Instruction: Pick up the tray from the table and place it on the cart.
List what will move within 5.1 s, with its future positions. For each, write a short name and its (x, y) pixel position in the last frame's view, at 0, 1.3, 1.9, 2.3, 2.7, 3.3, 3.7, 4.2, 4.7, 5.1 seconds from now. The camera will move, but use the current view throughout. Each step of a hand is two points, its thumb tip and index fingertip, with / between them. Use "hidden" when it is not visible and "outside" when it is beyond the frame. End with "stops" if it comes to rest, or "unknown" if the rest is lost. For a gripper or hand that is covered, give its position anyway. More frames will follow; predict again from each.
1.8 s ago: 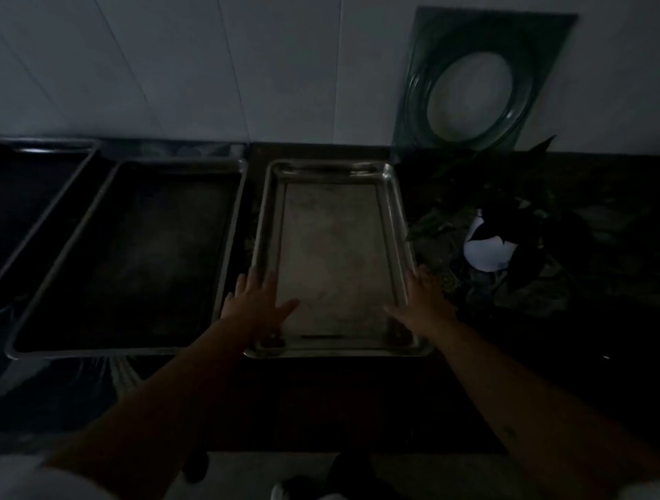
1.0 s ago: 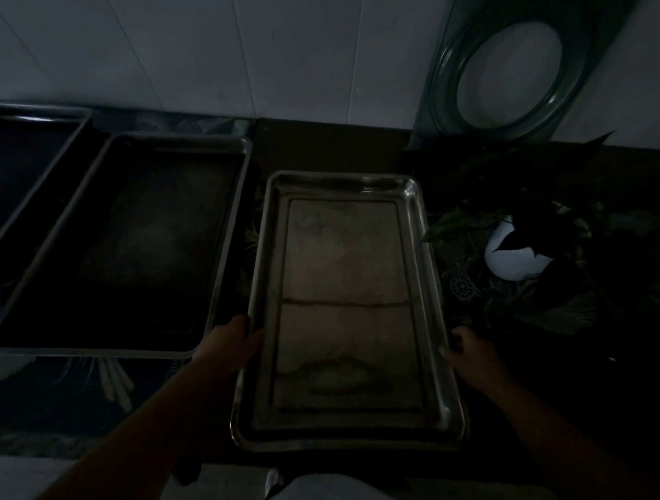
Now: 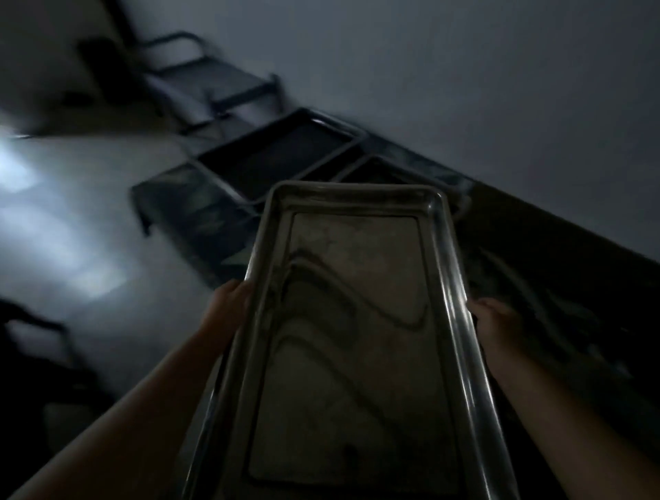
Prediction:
shiny steel tray: (353, 335) (13, 291) outside outside outside (20, 96) (57, 91) (97, 86) (139, 67) (166, 65)
left hand: (252, 284)/(259, 295) outside outside outside outside outside (57, 70)/(56, 78) (87, 73)/(87, 78) (126, 59)/(127, 65) (141, 61)/(144, 66)
right hand: (465, 304)/(463, 310) (94, 219)/(106, 232) (47, 148)/(56, 160) (28, 119)/(37, 130) (21, 91)/(23, 97) (70, 83)/(75, 91) (98, 100)/(92, 104) (146, 91)/(143, 97) (184, 70)/(187, 75) (209, 63)/(209, 67)

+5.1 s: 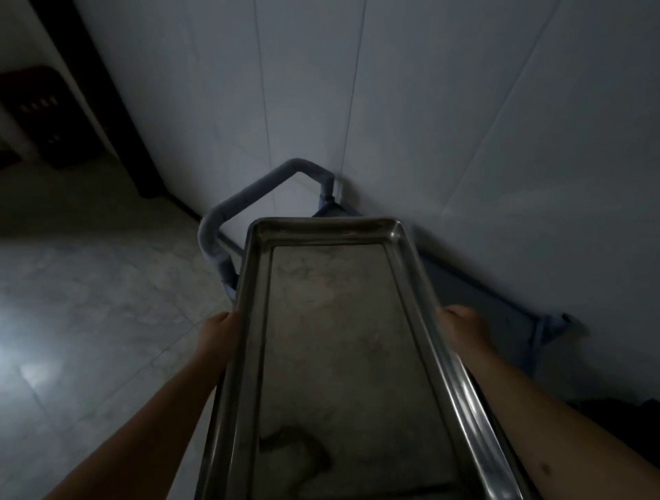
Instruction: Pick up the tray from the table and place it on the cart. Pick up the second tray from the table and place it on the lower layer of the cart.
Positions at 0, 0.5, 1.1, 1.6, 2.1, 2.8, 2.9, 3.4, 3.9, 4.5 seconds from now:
shiny steel tray: (338, 348) (383, 318) (376, 304) (378, 308) (401, 308) (372, 314) stops
left hand: (242, 314)/(250, 326) (300, 331)/(314, 340) (315, 336)/(328, 351) (334, 359)/(337, 367) (364, 364)/(363, 378) outside/(439, 490) outside unknown
right hand: (439, 314)/(436, 324) (431, 256)/(430, 261) (472, 347)/(485, 342) (468, 487)/(446, 489) (505, 458)/(474, 460) outside outside unknown

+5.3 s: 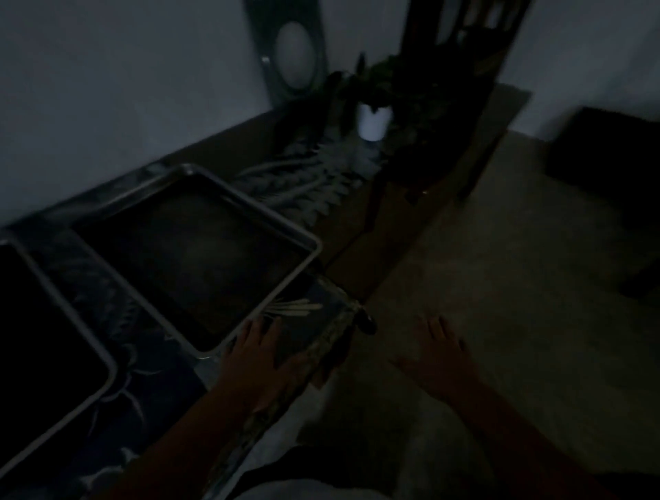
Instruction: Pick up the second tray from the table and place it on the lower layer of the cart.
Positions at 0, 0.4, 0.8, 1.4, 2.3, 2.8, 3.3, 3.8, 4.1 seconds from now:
dark tarnished metal tray: (196, 256) (196, 256) (205, 245) (241, 280) (173, 355) outside outside hidden hidden
left hand: (300, 350)/(275, 314) (213, 315)/(178, 310) (183, 293)/(145, 308) (157, 322)/(171, 332) (55, 483)/(87, 473) outside unknown
right hand: (392, 351)/(418, 314) (273, 273)/(284, 243) (265, 238)/(277, 214) (297, 227)/(298, 236) (191, 249)/(201, 257) outside outside unknown

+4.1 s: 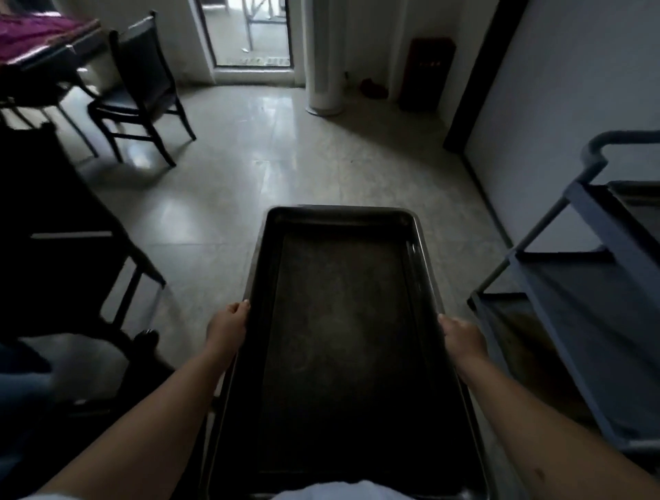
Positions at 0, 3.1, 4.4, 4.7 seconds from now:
dark tarnished metal tray: (345, 335) (555, 320) (589, 313) (605, 319)
left hand: (247, 301)/(256, 315) (541, 266)/(536, 271) (557, 305)/(556, 311) (557, 309)/(549, 304)
right hand: (439, 314)/(435, 325) (586, 407)/(590, 411) (564, 343)/(569, 349) (586, 363)/(594, 365)

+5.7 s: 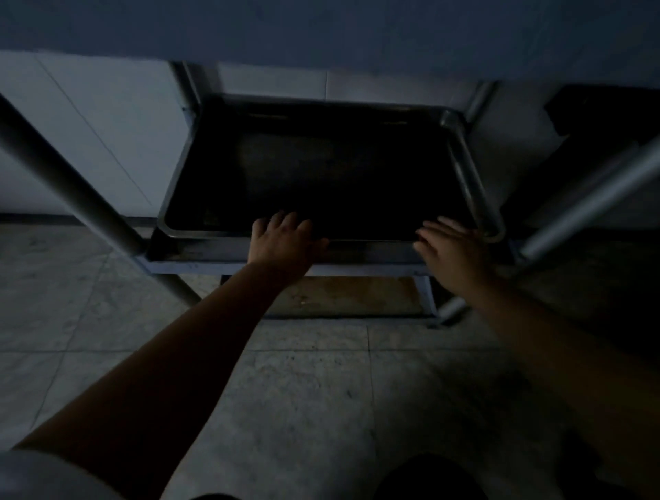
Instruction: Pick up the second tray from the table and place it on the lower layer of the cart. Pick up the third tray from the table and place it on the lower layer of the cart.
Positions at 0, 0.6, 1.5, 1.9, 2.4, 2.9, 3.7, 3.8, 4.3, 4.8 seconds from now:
dark tarnished metal tray: (328, 173) (365, 189) stops

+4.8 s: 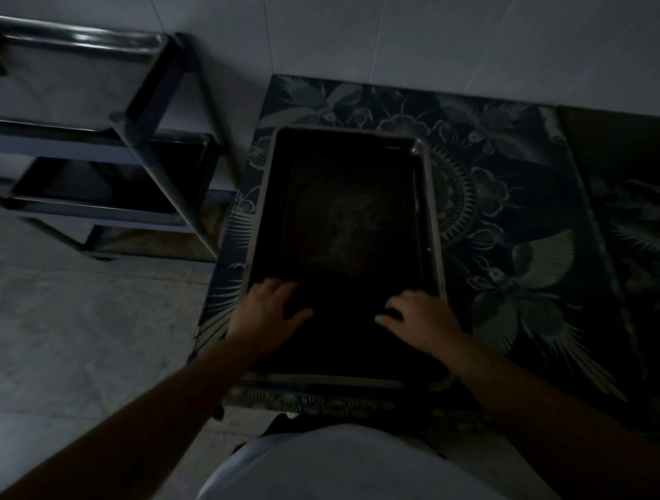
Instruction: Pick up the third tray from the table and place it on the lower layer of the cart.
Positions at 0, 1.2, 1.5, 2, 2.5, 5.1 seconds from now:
deep black metal tray: (345, 242) (309, 305) (206, 424) outside outside (129, 308)
left hand: (308, 311)/(293, 281) (185, 320)/(202, 331) outside outside outside (54, 274)/(61, 277)
right hand: (375, 318)/(387, 308) (402, 256)/(398, 265) (245, 313)/(252, 321) (64, 446)/(78, 450) outside (158, 280)/(156, 286)

